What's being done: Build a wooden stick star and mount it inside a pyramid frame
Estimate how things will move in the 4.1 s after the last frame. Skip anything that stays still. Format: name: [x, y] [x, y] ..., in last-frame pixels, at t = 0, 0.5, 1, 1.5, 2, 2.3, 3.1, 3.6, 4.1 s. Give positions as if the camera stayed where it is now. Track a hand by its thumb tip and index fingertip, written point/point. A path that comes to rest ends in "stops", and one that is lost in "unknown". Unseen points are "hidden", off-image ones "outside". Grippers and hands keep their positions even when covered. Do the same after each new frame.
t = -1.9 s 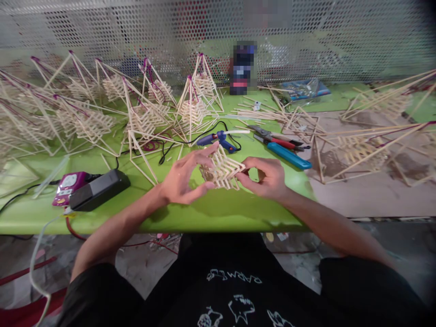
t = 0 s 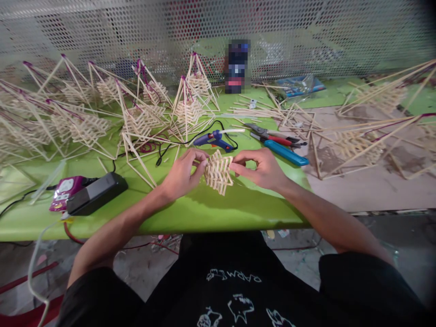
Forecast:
left hand: [205, 163]/[205, 163] [203, 163]/[204, 163] [198, 156]/[198, 156] [201, 161]/[202, 157] [211, 168]/[209, 162] [209, 166]/[208, 165] [199, 156]/[206, 155] [176, 146]/[187, 146] [202, 169]/[213, 162]
right hand: [230, 165]/[233, 171] [237, 169]/[240, 173] [230, 175]/[230, 172] [228, 168]/[227, 164] [228, 165]/[229, 163] [228, 166]/[229, 163] [229, 162]/[233, 159] stops

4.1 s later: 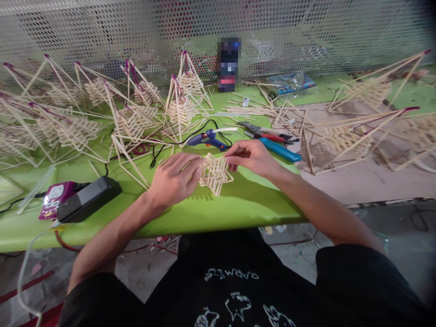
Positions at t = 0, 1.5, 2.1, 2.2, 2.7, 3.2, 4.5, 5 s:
layered wooden stick star: [215, 174] [217, 173] [217, 172] [217, 171] [219, 169] [217, 169] [209, 161] [207, 161]
left hand: [197, 170]/[207, 162] [205, 169]/[208, 166] [200, 167]/[201, 166] [197, 166]/[198, 166] [180, 155]/[180, 155] [178, 152]/[178, 154] [172, 149]/[174, 147] [191, 182]/[191, 187]

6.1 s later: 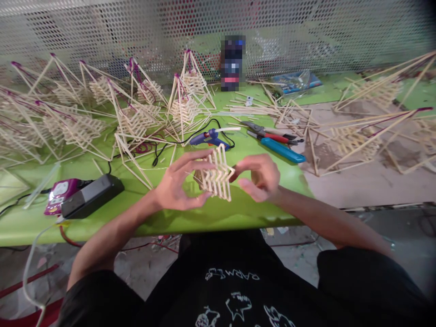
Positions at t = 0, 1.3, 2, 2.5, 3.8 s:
layered wooden stick star: [215, 173] [210, 182] [208, 171] [210, 164] [214, 161]
thin pale thread: hidden hidden [180, 167] hidden [198, 175]
left hand: [210, 194]/[216, 166] [206, 174]/[212, 176] [134, 137]/[154, 145] [145, 159]/[165, 158] [190, 176]/[195, 175]
right hand: [236, 182]/[237, 160] [215, 176]/[210, 161] [219, 165]/[214, 153] [221, 159]/[219, 146] [220, 162]/[220, 146]

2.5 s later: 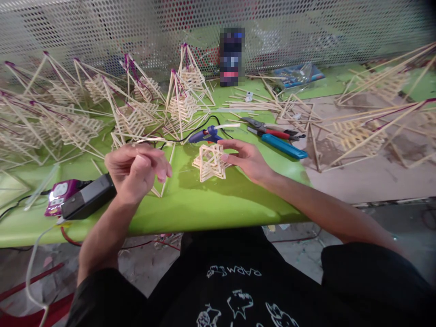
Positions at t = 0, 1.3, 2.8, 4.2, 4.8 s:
left hand: [140, 159]/[161, 157] [188, 175]/[193, 174] [190, 169]/[195, 172] [200, 176]/[202, 178] [208, 175]/[207, 177]
right hand: [221, 157]/[218, 144] [220, 160]/[219, 143] [220, 165]/[220, 143] [218, 170]/[216, 148] [218, 169]/[218, 149]

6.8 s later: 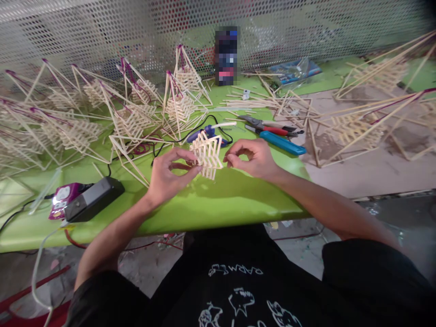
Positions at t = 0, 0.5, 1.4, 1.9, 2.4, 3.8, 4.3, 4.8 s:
layered wooden stick star: [206, 154] [201, 149] [209, 158] [215, 163] [215, 166] [215, 167] [213, 166] [212, 162]
thin pale thread: hidden hidden hidden hidden [254, 193] [256, 197] [258, 198] [260, 204]
left hand: [200, 168]/[196, 161] [197, 163]/[190, 155] [203, 168]/[201, 164] [207, 177]/[207, 162] [204, 178]/[208, 162] [202, 173]/[206, 162] [201, 175]/[203, 160] [200, 171]/[202, 159]
right hand: [227, 159]/[229, 160] [245, 152]/[243, 153] [217, 174]/[220, 173] [226, 168]/[234, 169] [233, 164]/[242, 165] [232, 168]/[240, 168] [234, 167]/[241, 170] [231, 177]/[235, 179]

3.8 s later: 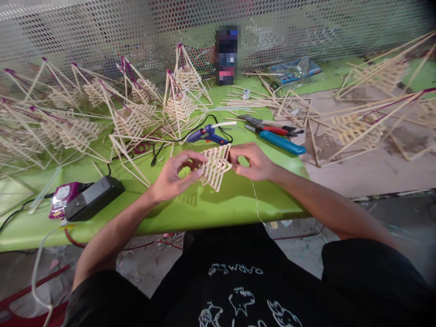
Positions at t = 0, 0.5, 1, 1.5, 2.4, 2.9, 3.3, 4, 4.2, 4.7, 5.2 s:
layered wooden stick star: [215, 166] [213, 165] [213, 162] [213, 163] [213, 163] [213, 163] [211, 162] [208, 159] [207, 163] [202, 167] [199, 164]
thin pale thread: [256, 196] [259, 197] [260, 203] [238, 184] [246, 192] [250, 196] [245, 189] hidden hidden hidden hidden
left hand: [202, 172]/[206, 161] [201, 174]/[203, 160] [200, 170]/[202, 158] [202, 171]/[204, 160] [203, 174]/[205, 158] [202, 171]/[205, 159] [199, 168]/[200, 156] [196, 166]/[200, 146] [194, 167]/[200, 146] [210, 189]/[206, 147] [201, 178]/[203, 147]
right hand: [232, 167]/[240, 168] [234, 167]/[242, 169] [231, 176]/[235, 179] [223, 167]/[226, 170] [221, 175]/[225, 179] [223, 173]/[227, 175] [225, 164]/[224, 167] [227, 167]/[224, 168] [228, 169]/[225, 169] [225, 174]/[221, 174] [223, 177]/[212, 172]

